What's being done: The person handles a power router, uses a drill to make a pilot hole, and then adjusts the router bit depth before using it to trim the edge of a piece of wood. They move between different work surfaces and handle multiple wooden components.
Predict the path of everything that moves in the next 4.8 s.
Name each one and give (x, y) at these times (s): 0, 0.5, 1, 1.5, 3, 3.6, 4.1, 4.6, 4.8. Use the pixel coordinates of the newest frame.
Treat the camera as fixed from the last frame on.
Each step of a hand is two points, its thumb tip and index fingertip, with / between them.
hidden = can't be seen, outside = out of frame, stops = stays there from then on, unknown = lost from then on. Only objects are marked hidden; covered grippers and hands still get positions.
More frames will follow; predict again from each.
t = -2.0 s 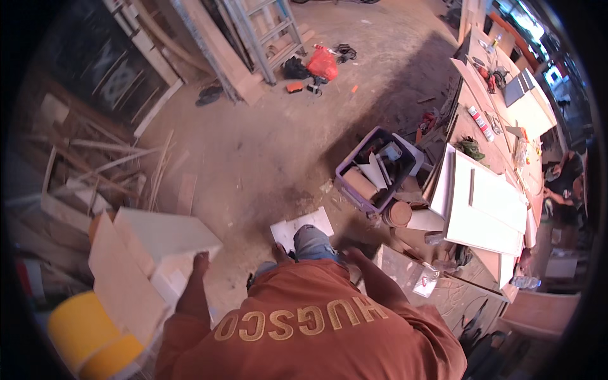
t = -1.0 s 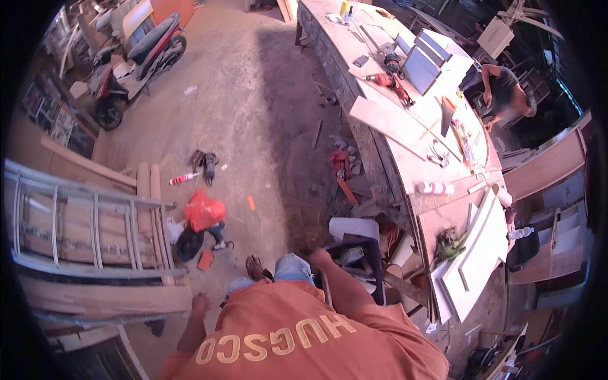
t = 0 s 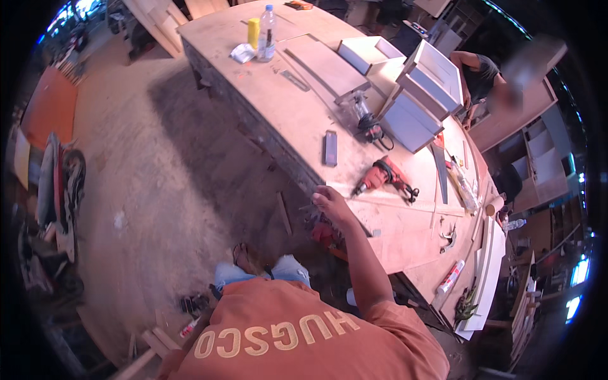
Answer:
corded trim router with clear base and wooden guide: (364, 119) (355, 116) (349, 100) (311, 93) outside outside outside (489, 369) (497, 363)
left hand: (212, 304)/(214, 306) (195, 159)/(193, 159) (240, 137)/(240, 132) (293, 119)/(318, 109) outside outside outside (500, 366)/(505, 362) (506, 353)/(510, 347)
right hand: (312, 197)/(314, 189) (359, 134)/(372, 118) (350, 116)/(359, 104) (291, 109)/(328, 104) outside outside outside (483, 378)/(485, 373) (490, 373)/(495, 366)

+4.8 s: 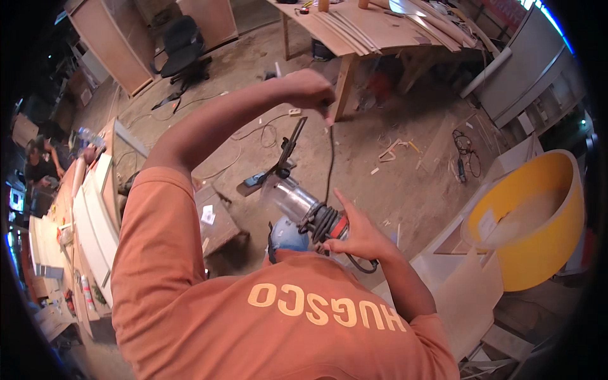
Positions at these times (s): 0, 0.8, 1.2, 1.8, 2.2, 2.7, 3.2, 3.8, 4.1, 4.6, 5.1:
corded trim router with clear base and wooden guide: (304, 207) (392, 96) (400, 106) (416, 78) (427, 76) (433, 74) (433, 105) (437, 93) (434, 80) (435, 42) (459, 46)
left hand: (325, 125)/(316, 102) (386, 77)/(380, 81) (388, 89)/(379, 86) (407, 113)/(412, 109) (415, 101)/(412, 77) (422, 94)/(419, 95) (407, 45)/(405, 48) (417, 65)/(415, 68) (416, 85)/(414, 88) (428, 84)/(428, 87) (424, 61)/(430, 67)
right hand: (329, 245)/(342, 190) (399, 94)/(406, 102) (412, 106)/(416, 110) (440, 67)/(431, 82) (444, 72)/(433, 87) (456, 71)/(435, 77) (445, 93)/(444, 111) (463, 87)/(447, 104) (461, 73)/(446, 86) (460, 41)/(437, 45) (471, 55)/(460, 51)

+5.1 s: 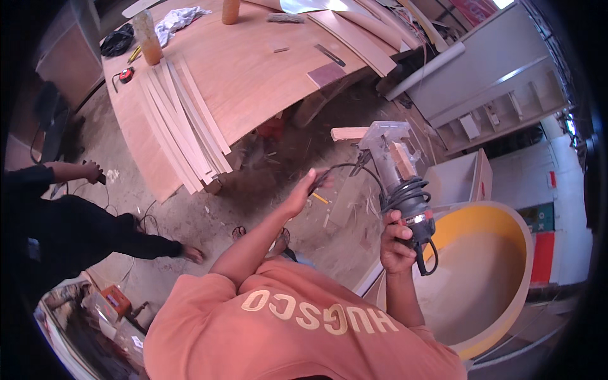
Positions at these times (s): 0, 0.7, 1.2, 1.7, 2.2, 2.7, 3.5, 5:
corded trim router with clear base and wooden guide: (401, 185) (399, 178) (404, 129) (377, 91) (346, 93) (380, 95) (322, 71) (308, 70)
left hand: (316, 173)/(330, 176) (385, 145)/(396, 154) (404, 120)/(393, 101) (382, 78)/(360, 49) (309, 42)/(346, 46) (403, 107)/(339, 32) (356, 84)/(280, 24) (314, 63)/(291, 13)
right hand: (421, 223)/(396, 211) (433, 213)/(390, 190) (401, 193)/(372, 183) (338, 221)/(328, 209) (368, 176)/(365, 176) (331, 197)/(325, 183) (343, 182)/(333, 171) (344, 169)/(344, 158)

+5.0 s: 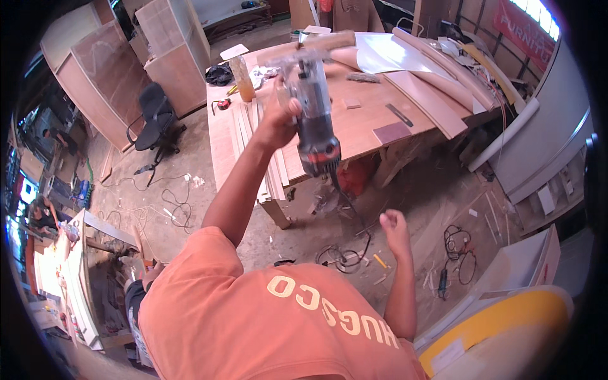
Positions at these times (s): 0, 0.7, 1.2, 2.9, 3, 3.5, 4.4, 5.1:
corded trim router with clear base and wooden guide: (313, 114) (333, 141) (333, 183) (353, 189) (353, 191) (301, 175) (307, 127) (309, 119)
left hand: (300, 105)/(311, 73) (316, 173)/(322, 132) (327, 216)/(354, 195) (355, 209)/(361, 191) (355, 216)/(362, 194) (303, 189)/(319, 172) (246, 259)/(247, 261) (252, 304)/(256, 309)
right hand: (380, 220)/(387, 212) (308, 189)/(341, 161) (362, 160)/(361, 169) (339, 231)/(365, 206) (338, 233)/(363, 203) (295, 209)/(314, 182) (307, 147)/(316, 136) (300, 130)/(310, 121)

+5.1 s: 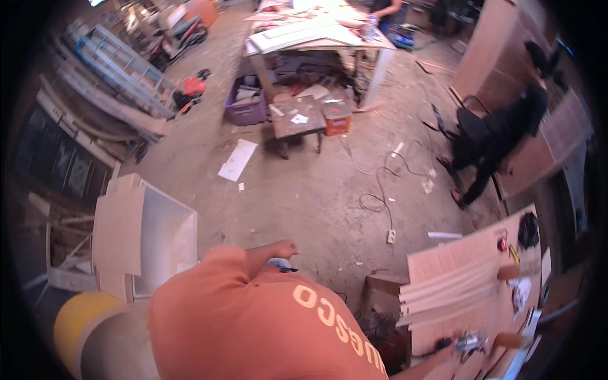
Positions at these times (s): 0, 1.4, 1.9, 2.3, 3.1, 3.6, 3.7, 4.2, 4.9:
blue cordless drill: hidden (203, 100) (203, 100) (203, 100) (203, 100) (203, 100) (203, 100) (204, 100) (192, 55)
left hand: (302, 253)/(296, 254) (264, 216)/(261, 214) (200, 188)/(199, 186) (194, 160)/(193, 161) (168, 108)/(169, 111) (183, 101)/(178, 104) (184, 102)/(179, 104) (181, 102)/(177, 106) (177, 94)/(180, 94)
right hand: (455, 334)/(460, 342) (320, 253)/(323, 250) (265, 192)/(269, 195) (233, 138)/(239, 144) (202, 97)/(210, 100) (209, 100)/(213, 101) (207, 103)/(211, 103) (206, 106)/(210, 107) (190, 63)/(194, 66)

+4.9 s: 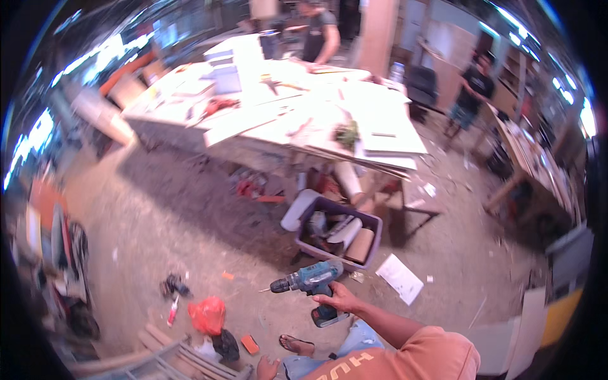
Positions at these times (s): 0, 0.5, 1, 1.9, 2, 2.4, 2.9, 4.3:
blue cordless drill: (315, 283) (496, 275) (529, 254) (555, 222) (556, 219) (563, 209) (561, 187) (558, 172)
left hand: (279, 359)/(270, 354) (385, 301)/(377, 295) (431, 261)/(421, 260) (512, 220)/(508, 219) (523, 212)/(520, 211) (548, 176)/(544, 170) (540, 170)/(536, 172) (550, 174)/(546, 171)
right hand: (319, 300)/(319, 293) (478, 280)/(473, 282) (520, 259)/(518, 261) (550, 225)/(548, 228) (553, 223)/(551, 226) (561, 211)/(559, 212) (562, 190)/(557, 192) (557, 178)/(555, 178)

